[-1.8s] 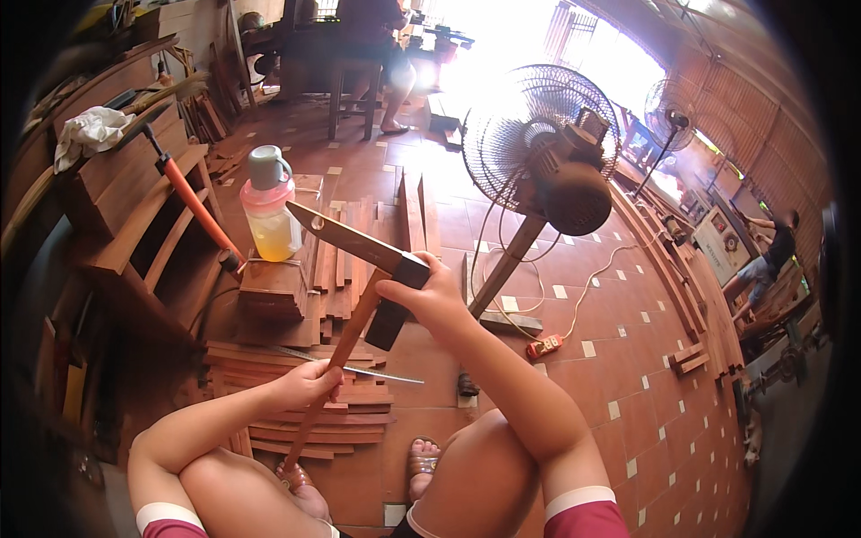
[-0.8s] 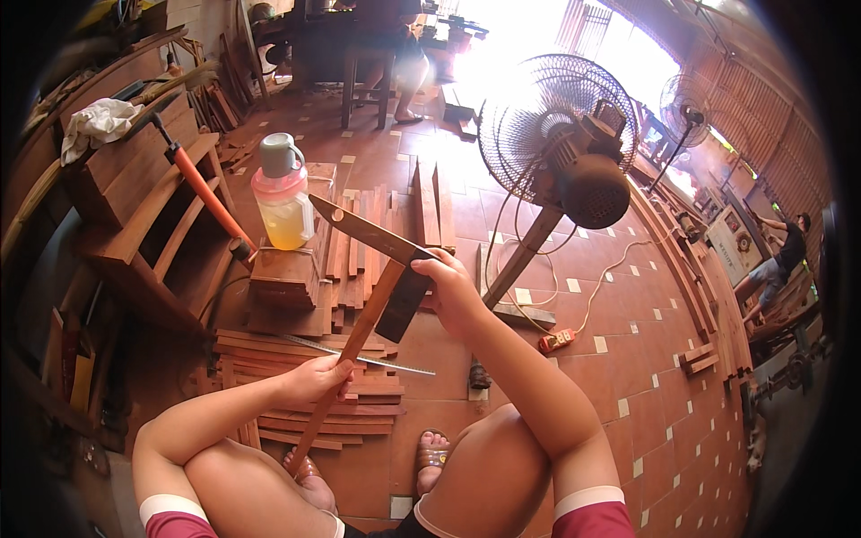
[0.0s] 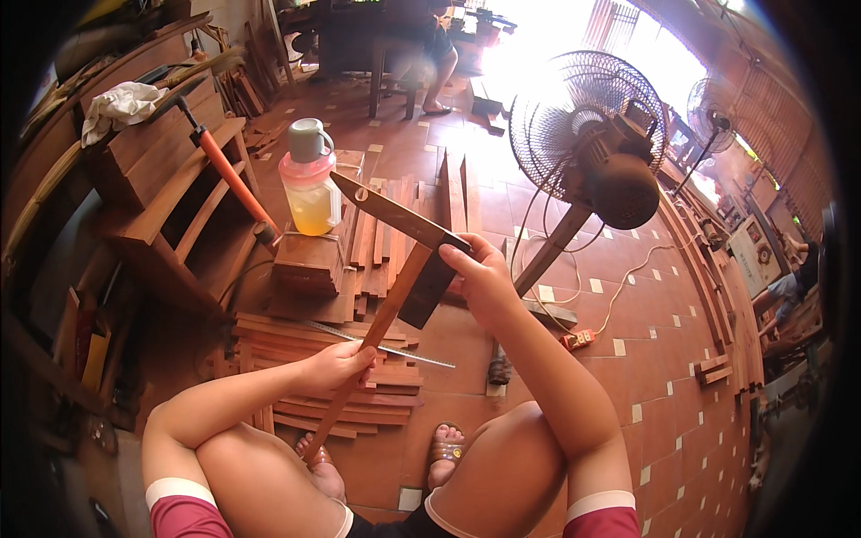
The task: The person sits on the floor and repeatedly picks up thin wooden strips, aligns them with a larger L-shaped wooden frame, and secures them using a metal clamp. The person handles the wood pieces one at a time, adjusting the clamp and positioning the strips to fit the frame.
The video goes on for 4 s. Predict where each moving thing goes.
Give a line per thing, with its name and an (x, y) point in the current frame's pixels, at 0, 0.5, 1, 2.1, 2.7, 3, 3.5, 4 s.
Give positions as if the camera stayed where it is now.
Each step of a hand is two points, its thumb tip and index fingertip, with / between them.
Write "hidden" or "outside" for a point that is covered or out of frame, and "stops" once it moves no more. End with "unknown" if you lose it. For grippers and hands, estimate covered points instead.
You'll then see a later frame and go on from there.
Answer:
left hand: (374, 348)/(372, 368) (376, 349)/(374, 366) (375, 349)/(371, 364) (375, 352)/(372, 367) (372, 348)/(371, 369) (362, 350)/(371, 381) (357, 345)/(367, 382) (357, 351)/(366, 386)

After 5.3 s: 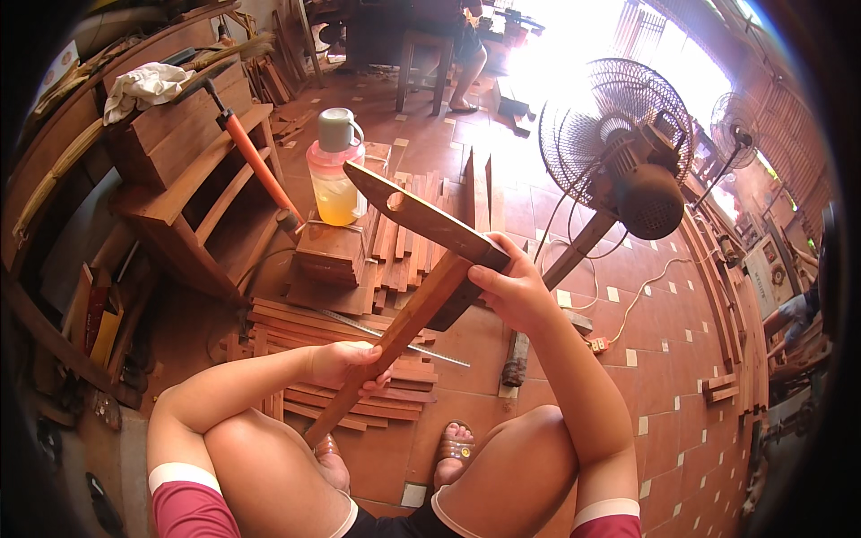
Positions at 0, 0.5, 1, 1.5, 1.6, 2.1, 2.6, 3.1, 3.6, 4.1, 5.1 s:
try square with metal blade and dark handle: (444, 231) (447, 230) (458, 223) (471, 221) (468, 229) (456, 265) (454, 282) stops
thin reddish wooden strip: (389, 347) (389, 345) (384, 336) (371, 324) stops
left hand: (378, 349)/(381, 381) (381, 345)/(384, 378) (386, 336)/(383, 364) (385, 326)/(368, 341) (383, 326)/(363, 335) (380, 334)/(359, 331) (379, 337)/(358, 332) (381, 341)/(364, 336) (383, 341)/(363, 337) stops
right hand: (473, 269)/(472, 243) (472, 271)/(475, 245) (477, 258)/(481, 239) (491, 250)/(492, 231) (492, 253)/(494, 233) (494, 271)/(488, 252) (488, 279)/(481, 259) (484, 282)/(480, 262) (485, 279)/(481, 261) (485, 280)/(480, 261) (490, 269)/(479, 259)

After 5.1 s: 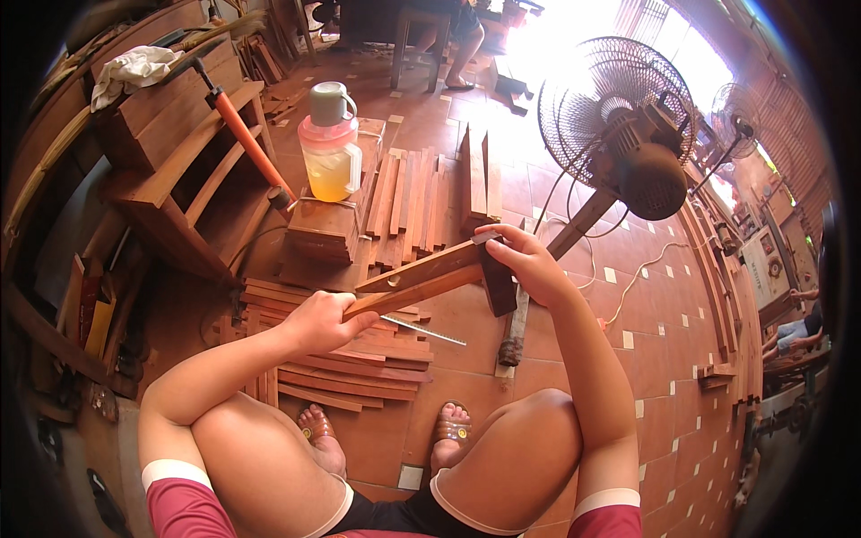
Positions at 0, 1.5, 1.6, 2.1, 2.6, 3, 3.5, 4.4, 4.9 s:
try square with metal blade and dark handle: (451, 261) (448, 260) (448, 260) (449, 261) (455, 245) (436, 213) (473, 176) (460, 186) (451, 185)
thin reddish wooden strip: (362, 308) (362, 308) (362, 308) (363, 308) (364, 305) (363, 288) (364, 291) (365, 299) (375, 309)
left hand: (376, 319)/(352, 319) (376, 318)/(353, 318) (375, 318)/(352, 318) (375, 318)/(352, 318) (375, 314)/(353, 319) (371, 295)/(354, 315) (369, 298)/(358, 318) (369, 303)/(359, 325) (362, 308)/(360, 346)
right hand: (488, 245)/(477, 235) (487, 244)/(476, 235) (487, 244)/(476, 235) (487, 244)/(476, 236) (491, 238)/(485, 231) (481, 235)/(481, 220) (515, 210)/(505, 199) (497, 224)/(492, 207) (501, 227)/(493, 202)

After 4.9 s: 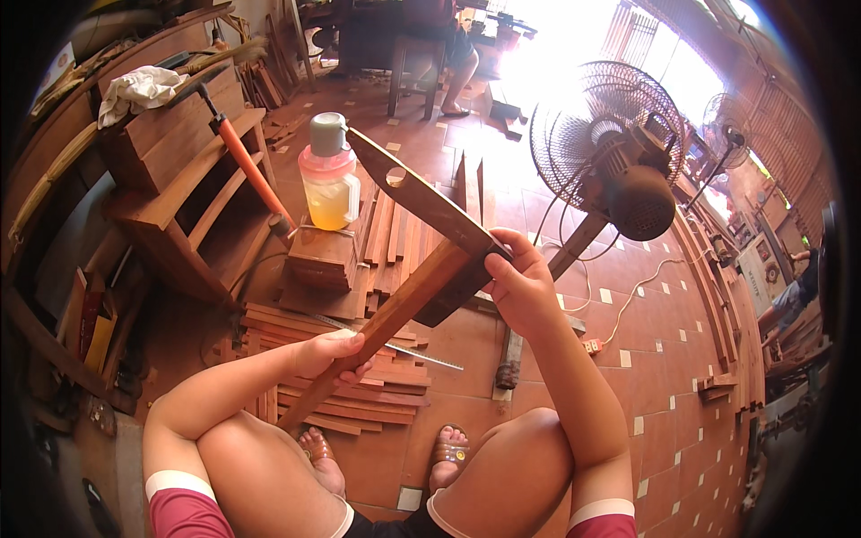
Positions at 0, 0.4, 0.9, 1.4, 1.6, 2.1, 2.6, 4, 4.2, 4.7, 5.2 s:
try square with metal blade and dark handle: (445, 217) (445, 218) (450, 228) (452, 234) (446, 235) (452, 241) (448, 239) (503, 260) (493, 262) (484, 263) (480, 261)
thin reddish wooden strip: (374, 335) (374, 336) (372, 339) (374, 339) (373, 342) (380, 343) (392, 339) (264, 384) stops
left hand: (362, 334)/(359, 370) (362, 335)/(362, 373) (363, 341)/(363, 374) (364, 342)/(361, 375) (362, 345)/(359, 375) (363, 346)/(360, 376) (361, 339)/(353, 372) (265, 377)/(257, 365) (310, 383)/(309, 361) (318, 388)/(318, 373) (332, 395)/(332, 371)
right hand: (492, 256)/(485, 232) (490, 255)/(484, 232) (470, 277)/(475, 240) (468, 278)/(475, 247) (466, 280)/(473, 248) (467, 285)/(475, 252) (464, 282)/(471, 252) (516, 280)/(519, 267) (502, 281)/(506, 270) (491, 283)/(496, 271) (488, 280)/(494, 270)

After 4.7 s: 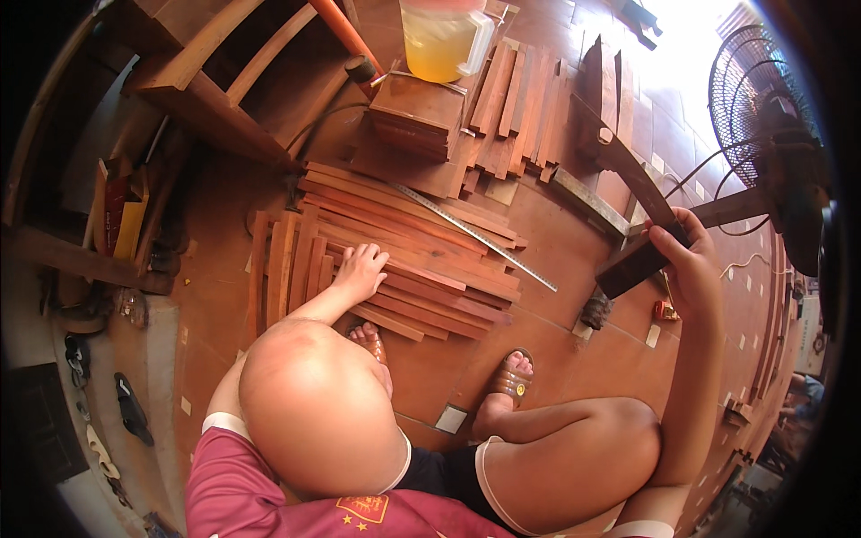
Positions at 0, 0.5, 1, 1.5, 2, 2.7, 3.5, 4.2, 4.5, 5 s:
try square with metal blade and dark handle: (650, 196) (647, 192) (654, 196) (646, 199) (671, 164) (631, 165) (641, 174) (669, 171) (686, 176) (743, 178)
thin reddish wooden strip: (396, 266) (396, 266) (394, 267) (392, 258) (390, 166) (537, 305) (533, 338) (555, 396) (568, 393) (594, 342)
left hand: (381, 276)/(384, 258) (396, 288)/(402, 259) (401, 291)/(409, 264) (395, 262)/(400, 251) (378, 171)/(386, 148) (530, 277)/(533, 261) (541, 299)/(542, 279) (555, 338)/(549, 312) (564, 347)/(563, 314) (560, 335)/(552, 330)
right hand: (654, 229)/(658, 213) (653, 225)/(658, 210) (664, 235)/(666, 218) (654, 236)/(658, 219) (686, 227)/(684, 196) (667, 224)/(672, 178) (676, 244)/(688, 193) (693, 260)/(721, 184) (695, 268)/(724, 195) (740, 268)/(758, 209)

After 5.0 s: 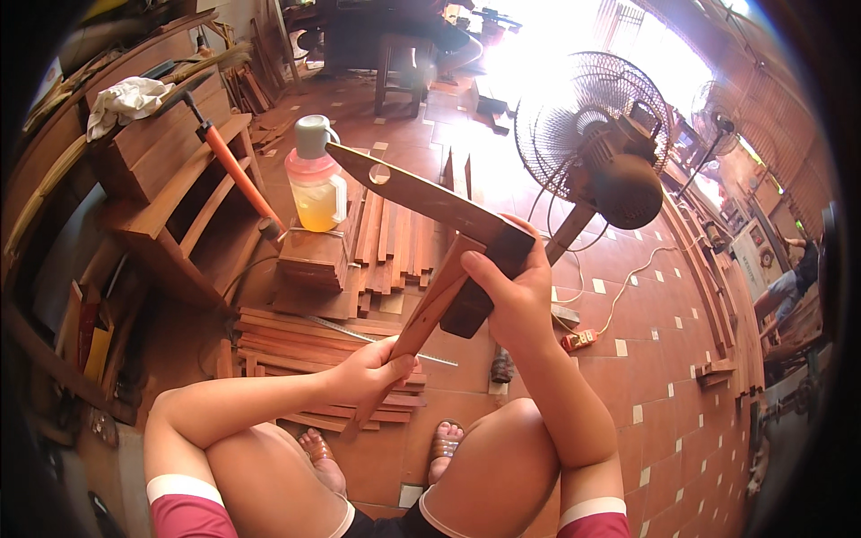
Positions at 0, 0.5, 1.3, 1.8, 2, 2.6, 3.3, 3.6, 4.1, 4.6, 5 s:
try square with metal blade and dark handle: (457, 214) (444, 198) (444, 203) (447, 205) (445, 204) (451, 206) stops
thin reddish wooden strip: (412, 339) (409, 348) (402, 343) (404, 343) (401, 342) stops
left hand: (416, 358)/(417, 362) (416, 360)/(417, 371) (408, 360)/(406, 368) (408, 362)/(406, 370) (406, 363)/(406, 369) (408, 361)/(409, 368) (407, 361)/(405, 371) stops
right hand: (470, 257)/(494, 220) (484, 256)/(470, 223) (481, 270)/(468, 231) (485, 270)/(465, 237) (478, 274)/(465, 238) (468, 287)/(467, 242) stops

